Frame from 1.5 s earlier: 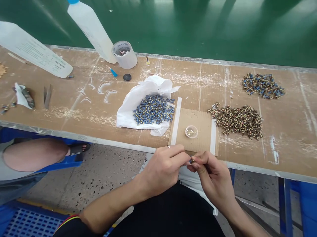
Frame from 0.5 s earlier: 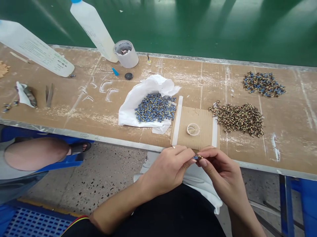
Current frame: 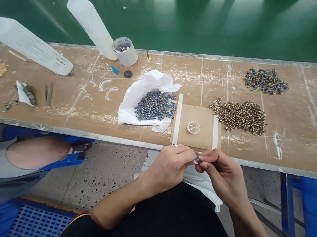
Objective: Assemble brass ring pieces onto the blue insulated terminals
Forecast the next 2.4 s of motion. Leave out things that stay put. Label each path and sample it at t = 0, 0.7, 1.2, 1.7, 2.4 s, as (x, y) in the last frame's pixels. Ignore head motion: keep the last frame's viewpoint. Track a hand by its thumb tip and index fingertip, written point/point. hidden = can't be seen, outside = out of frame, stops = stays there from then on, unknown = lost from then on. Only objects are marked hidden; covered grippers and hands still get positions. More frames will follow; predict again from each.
blue insulated terminal: (197, 159) (193, 162) (193, 152) hidden hidden
small brass ring piece: (201, 161) (195, 162) (196, 153) hidden hidden
left hand: (191, 158)/(192, 169) (181, 158)/(184, 169) (189, 156)/(188, 162) (154, 120)/(157, 120) (130, 76)/(121, 58)
right hand: (200, 162)/(201, 166) (197, 162)/(203, 172) (196, 156)/(195, 161) (260, 101)/(256, 105) (269, 87)/(264, 88)

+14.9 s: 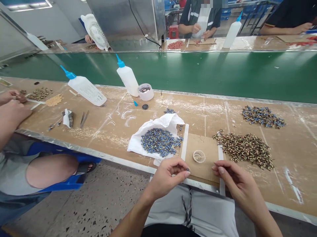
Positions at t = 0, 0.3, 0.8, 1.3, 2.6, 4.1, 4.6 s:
thin wooden toothpick: hidden hidden (197, 156) (197, 157) (199, 165) (206, 162) (198, 154)
left hand: (191, 174)/(189, 173) (191, 169)/(190, 166) (191, 169)/(192, 167) (191, 171)/(192, 170) (191, 171)/(193, 172) (190, 174)/(193, 173) (188, 171)/(190, 172)
right hand: (219, 170)/(215, 165) (210, 162)/(208, 154) (200, 156)/(197, 156) (202, 155)/(198, 160) (205, 165)/(203, 163) (214, 161)/(211, 160) (203, 156)/(201, 152)

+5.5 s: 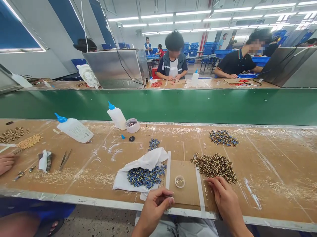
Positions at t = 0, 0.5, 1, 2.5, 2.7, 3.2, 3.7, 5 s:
blue insulated terminal: (172, 197) (190, 179) (206, 169) (190, 175) (195, 179) (198, 171) (196, 173) (196, 177)
small brass ring piece: hidden (215, 181) (218, 164) (193, 175) (198, 178) (203, 172) (200, 172) (198, 176)
left hand: (174, 198)/(173, 197) (191, 180)/(193, 180) (207, 172)/(210, 174) (185, 170)/(189, 183) (190, 174)/(192, 186) (198, 173)/(203, 172) (194, 173)/(198, 181) (191, 176)/(194, 185)
right hand: (211, 184)/(207, 183) (218, 182)/(214, 181) (220, 168)/(216, 161) (195, 177)/(196, 187) (199, 180)/(202, 190) (205, 175)/(205, 174) (202, 174)/(201, 175) (199, 176)/(203, 188)

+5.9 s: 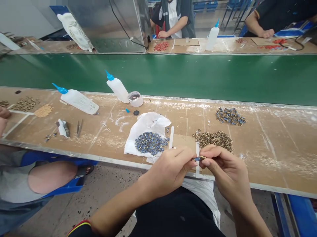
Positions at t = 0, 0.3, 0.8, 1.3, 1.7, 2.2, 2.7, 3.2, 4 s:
blue insulated terminal: (197, 159) (198, 158) (201, 159) (196, 160) (193, 163) (192, 166) (193, 164) (195, 163) (197, 162)
small brass ring piece: (202, 158) (203, 158) (204, 158) (199, 159) (196, 163) (193, 165) (196, 165) (203, 171) (200, 161)
left hand: (196, 162)/(196, 165) (196, 161)/(196, 166) (194, 156)/(196, 166) (190, 157)/(189, 169) (185, 162)/(189, 174) (183, 163)/(186, 176) (187, 162)/(187, 174) (199, 167)/(195, 184) (194, 163)/(194, 170)
right hand: (201, 160)/(203, 161) (202, 160)/(203, 160) (204, 161)/(206, 165) (200, 160)/(206, 170) (196, 163)/(203, 173) (195, 166)/(201, 176) (197, 166)/(201, 175) (207, 172)/(200, 171) (202, 165)/(200, 163)

